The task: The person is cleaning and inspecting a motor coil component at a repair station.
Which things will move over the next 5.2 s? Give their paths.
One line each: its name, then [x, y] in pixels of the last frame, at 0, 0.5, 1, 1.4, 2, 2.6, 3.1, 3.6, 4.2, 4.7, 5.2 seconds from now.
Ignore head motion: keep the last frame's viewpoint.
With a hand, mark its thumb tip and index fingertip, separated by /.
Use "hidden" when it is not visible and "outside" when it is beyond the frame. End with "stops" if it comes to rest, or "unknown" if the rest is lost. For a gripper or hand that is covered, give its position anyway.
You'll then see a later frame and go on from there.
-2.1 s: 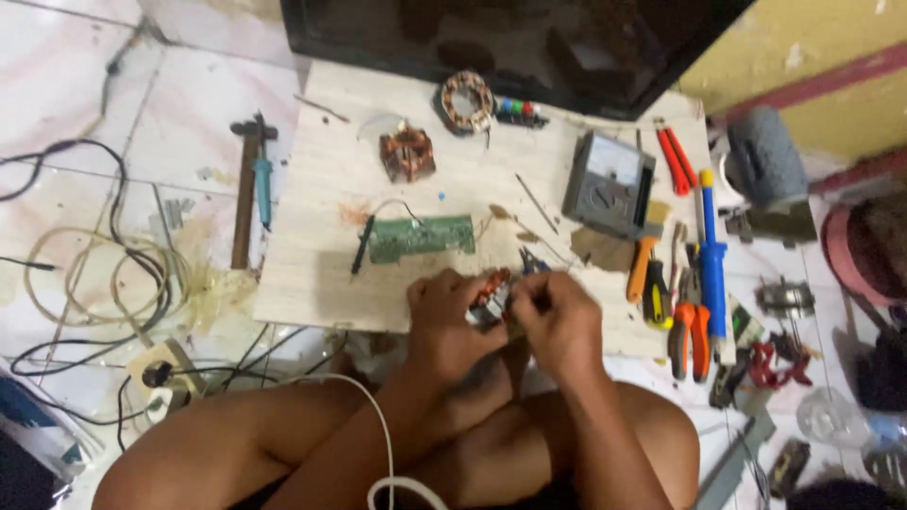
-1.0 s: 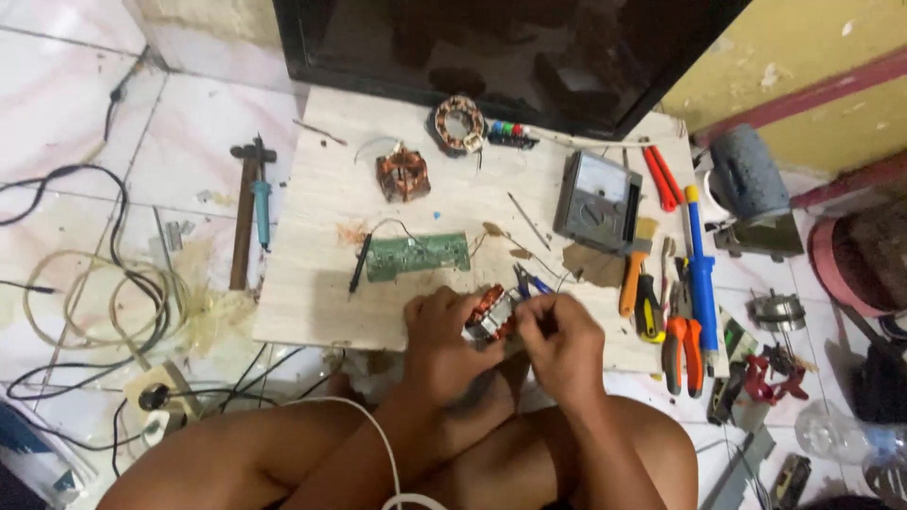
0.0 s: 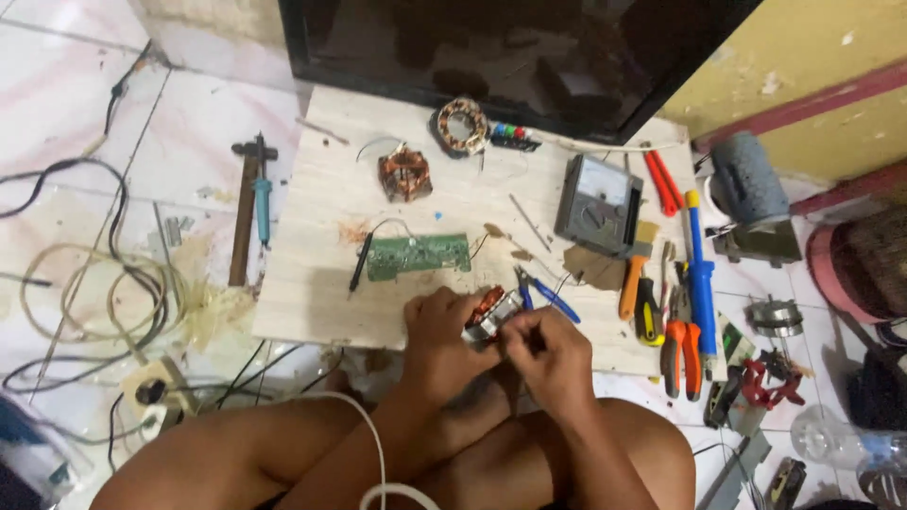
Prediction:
left hand: [505, 349]/[484, 305] [504, 346]/[482, 301] [504, 344]/[483, 299] [506, 342]/[482, 300] [500, 346]/[482, 304] [497, 348]/[488, 301] [501, 354]/[491, 305] [502, 345]/[489, 298] [507, 338]/[491, 293] [503, 340]/[490, 294] [508, 331]/[490, 285]
right hand: [515, 329]/[519, 327] [517, 316]/[521, 318] [520, 314]/[521, 315] [515, 316]/[518, 316] [507, 319]/[508, 320] [500, 337]/[501, 333] [512, 330]/[514, 326] [498, 329]/[497, 329] [508, 312]/[509, 312] [505, 321]/[507, 319] [514, 298]/[516, 299]

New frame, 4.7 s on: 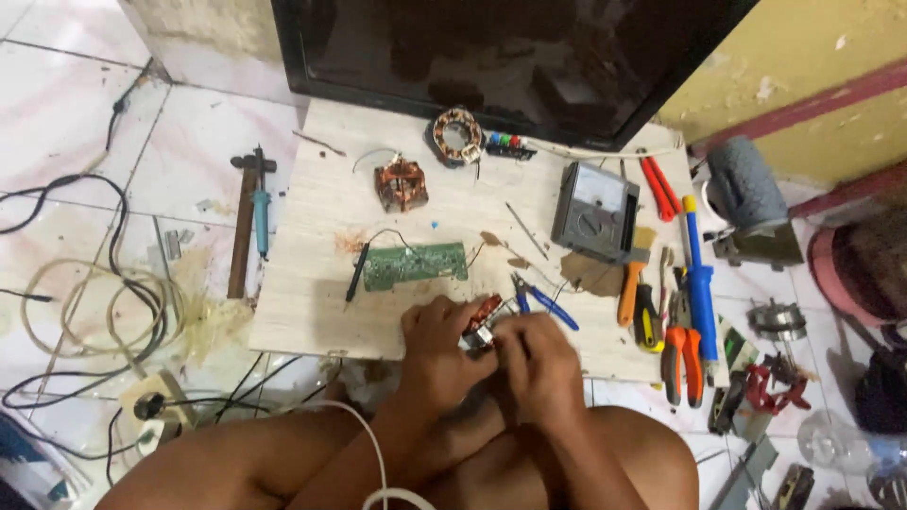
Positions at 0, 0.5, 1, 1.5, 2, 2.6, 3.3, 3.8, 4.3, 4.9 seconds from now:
right hand: [503, 328]/[505, 325] [512, 304]/[513, 305] [500, 334]/[499, 331] [508, 321]/[509, 317] [531, 314]/[532, 312] [497, 321]/[507, 322] [501, 325]/[510, 327] [514, 318]/[525, 322] [511, 323]/[522, 330] [510, 327]/[521, 331]

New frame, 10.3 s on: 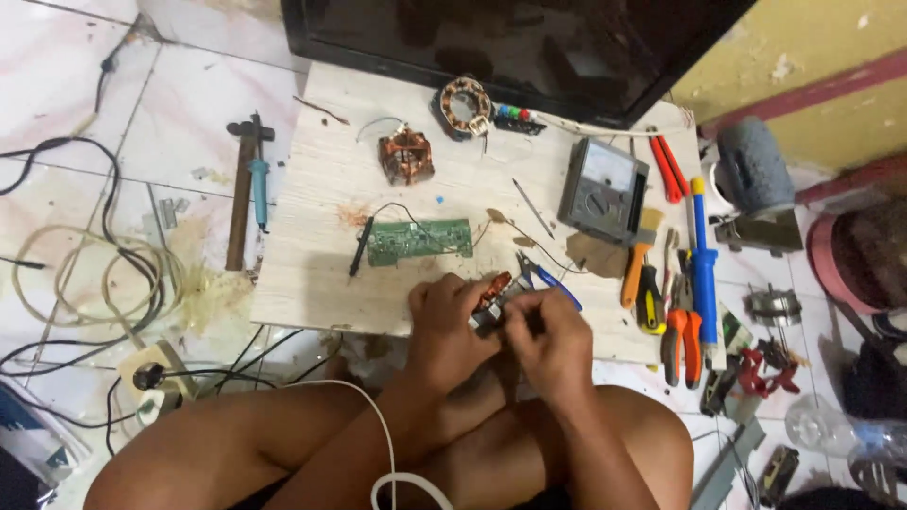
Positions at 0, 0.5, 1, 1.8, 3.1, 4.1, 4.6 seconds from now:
right hand: [513, 304]/[520, 307] [519, 285]/[529, 287] [517, 296]/[524, 299] [521, 308]/[527, 308] [516, 314]/[523, 315] [536, 304]/[541, 306] [525, 307]/[533, 313]

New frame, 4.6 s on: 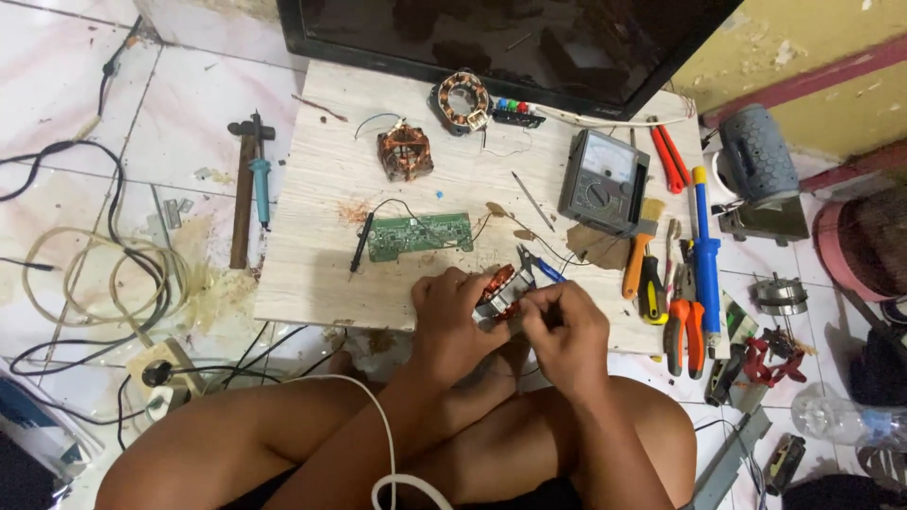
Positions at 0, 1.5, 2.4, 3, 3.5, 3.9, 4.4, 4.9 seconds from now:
right hand: [526, 302]/[533, 307] [531, 291]/[542, 294] [515, 294]/[523, 294] [513, 298]/[520, 299] [533, 294]/[539, 297] [525, 305]/[532, 309] [538, 297]/[546, 299] [541, 293]/[547, 293]

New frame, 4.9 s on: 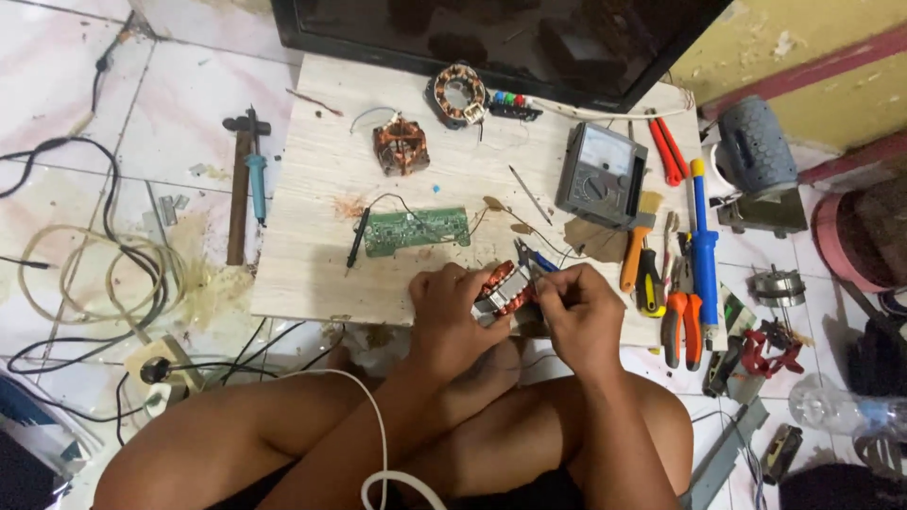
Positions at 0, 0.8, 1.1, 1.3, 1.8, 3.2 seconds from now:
left hand: [511, 312]/[492, 274] [515, 330]/[484, 267] [528, 337]/[475, 235] [529, 337]/[473, 230] [505, 323]/[496, 265] [504, 317]/[494, 264]
right hand: [538, 288]/[543, 288] [555, 269]/[561, 270] [562, 268]/[568, 269] [567, 266]/[571, 266] [554, 274]/[556, 272] [524, 300]/[529, 302]

